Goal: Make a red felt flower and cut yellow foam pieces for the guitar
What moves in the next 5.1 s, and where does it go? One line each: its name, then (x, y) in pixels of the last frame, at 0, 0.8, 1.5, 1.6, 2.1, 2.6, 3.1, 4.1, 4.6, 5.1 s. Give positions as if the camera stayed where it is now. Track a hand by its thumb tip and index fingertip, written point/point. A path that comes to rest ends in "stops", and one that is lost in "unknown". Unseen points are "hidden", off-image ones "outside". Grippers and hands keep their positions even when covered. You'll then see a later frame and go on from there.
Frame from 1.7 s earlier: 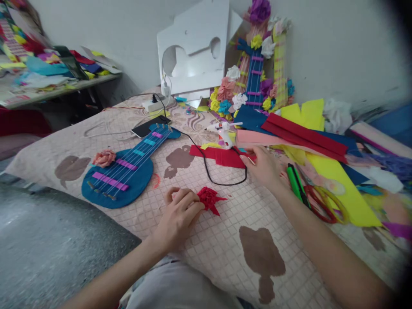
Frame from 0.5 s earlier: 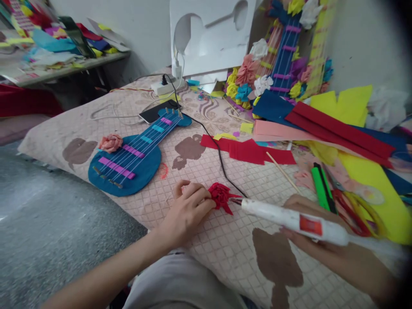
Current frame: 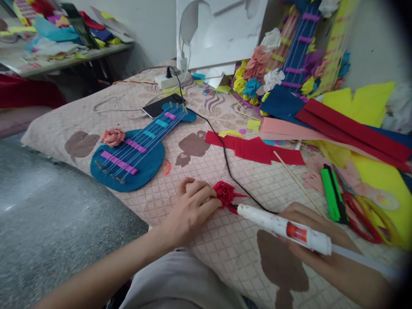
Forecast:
white hot glue gun: (286, 229) (273, 228) (274, 228) (275, 230) (288, 229) (291, 228) (292, 227) (251, 110) (245, 111) (247, 112)
left hand: (219, 204)/(223, 206) (220, 205)/(223, 208) (219, 205)/(222, 208) (219, 205)/(222, 208) (220, 203)/(219, 201) (221, 204)/(227, 181) (221, 203)/(229, 184) (218, 205)/(230, 187) (218, 205)/(229, 186) (220, 204)/(228, 184)
right hand: (282, 237)/(278, 236) (273, 238)/(269, 236) (274, 238)/(270, 239) (276, 239)/(269, 236) (281, 236)/(282, 234) (282, 234)/(281, 232) (281, 231)/(286, 236) (244, 119)/(245, 119) (241, 121)/(243, 117) (266, 176)/(258, 168)

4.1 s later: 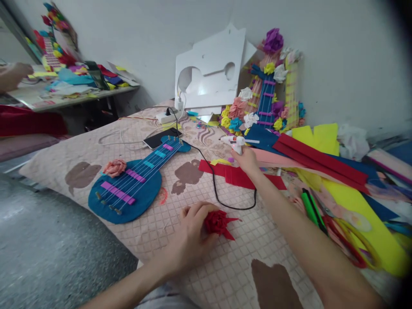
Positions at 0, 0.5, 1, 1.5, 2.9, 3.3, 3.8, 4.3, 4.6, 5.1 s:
thin wooden skewer: (284, 209) (284, 209) (284, 209) (284, 209) (284, 209) (284, 209) (284, 209) (284, 209) (284, 209) (278, 197)
left hand: (212, 234)/(222, 215) (212, 234)/(221, 214) (214, 233)/(220, 212) (214, 231)/(220, 212) (214, 232)/(222, 212) (214, 234)/(221, 212) (219, 238)/(221, 210) (219, 238)/(219, 208) (216, 238)/(215, 209) (215, 236)/(214, 208)
right hand: (231, 151)/(232, 150) (229, 151)/(231, 148) (252, 203)/(244, 196) (235, 230)/(226, 229) (286, 194)/(281, 203) (266, 202)/(263, 204) (266, 202)/(260, 202) (265, 208)/(266, 212) (276, 206)/(271, 199) (285, 200)/(286, 203)

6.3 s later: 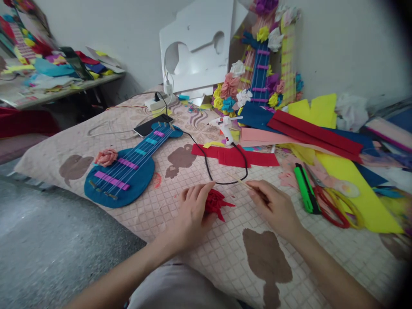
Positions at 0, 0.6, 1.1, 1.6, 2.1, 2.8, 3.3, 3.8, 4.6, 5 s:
red felt flower: (214, 202) (210, 194) (209, 194) (211, 193) (211, 194) (211, 193) (211, 194) stops
thin wooden skewer: (248, 185) (238, 173) (228, 207) (220, 209) (221, 209) (219, 209) (215, 207) (215, 209) (215, 211) (220, 207)
left hand: (210, 212)/(216, 185) (199, 203)/(214, 177) (195, 201)/(199, 199) (207, 212)/(214, 202) (206, 209)/(215, 205) (209, 209)/(216, 208) (210, 210)/(215, 208) (210, 210)/(215, 210) stops
right hand: (251, 192)/(246, 186) (240, 179)/(239, 176) (236, 210)/(230, 206) (229, 211)/(222, 209) (230, 212)/(223, 209) (228, 212)/(221, 209) (217, 211)/(217, 210) (222, 209)/(218, 212) (220, 212)/(217, 214) (219, 213)/(218, 214)

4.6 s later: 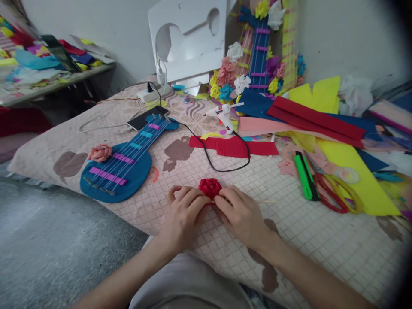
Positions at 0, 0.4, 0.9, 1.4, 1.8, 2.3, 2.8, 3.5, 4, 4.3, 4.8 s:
red felt flower: (210, 188) (209, 188) (209, 189) (211, 192) (212, 194) (214, 196) stops
thin wooden skewer: (214, 202) (218, 198) (216, 199) (214, 206) (215, 210) (218, 214) stops
left hand: (209, 203)/(214, 203) (208, 202)/(212, 203) (208, 203)/(213, 203) (207, 206)/(212, 207) (209, 209)/(211, 210) (209, 211)/(212, 211) (211, 213)/(213, 213) (211, 214)/(211, 215) (209, 213)/(215, 217) (211, 215)/(216, 214) (211, 214)/(215, 213)
right hand: (218, 203)/(215, 205) (217, 204)/(216, 205) (217, 204)/(215, 206) (220, 204)/(218, 208) (218, 210)/(219, 213) (218, 213)/(221, 218) (218, 213)/(221, 217) (217, 215)/(220, 219) stops

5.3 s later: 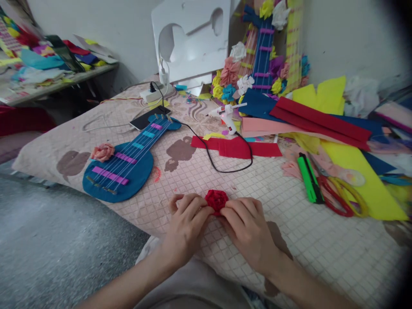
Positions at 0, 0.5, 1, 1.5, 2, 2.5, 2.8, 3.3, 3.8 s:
white hot glue gun: (227, 116) (227, 116) (227, 116) (227, 116) (227, 116) (227, 116) (223, 113) (265, 121) (266, 217)
thin wooden skewer: hidden hidden hidden (242, 219) (273, 219) (277, 202) (280, 192) (284, 175) (284, 175)
right hand: (224, 215)/(220, 217) (225, 214)/(220, 216) (226, 213)/(220, 217) (244, 219)/(241, 215) (287, 224)/(281, 222) (255, 150)/(254, 145) (220, 126)/(225, 124) (255, 140)/(258, 143) (267, 227)/(269, 228)

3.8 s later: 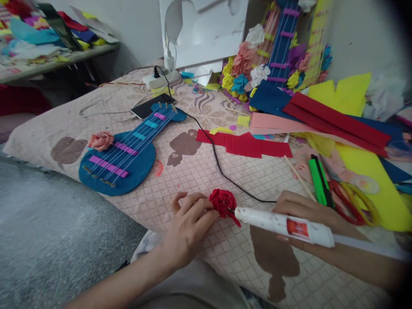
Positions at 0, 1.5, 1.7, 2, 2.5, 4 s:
red felt flower: (223, 203) (224, 203) (225, 203) (225, 202) (225, 202) (214, 178)
white hot glue gun: (286, 227) (283, 236) (287, 231) (293, 222) (295, 220) (287, 217)
left hand: (215, 217)/(220, 217) (218, 215)/(220, 216) (221, 214)/(219, 215) (222, 211)/(221, 200) (221, 213)/(224, 191) (211, 189)/(217, 172)
right hand: (278, 234)/(280, 235) (281, 242)/(269, 233) unknown

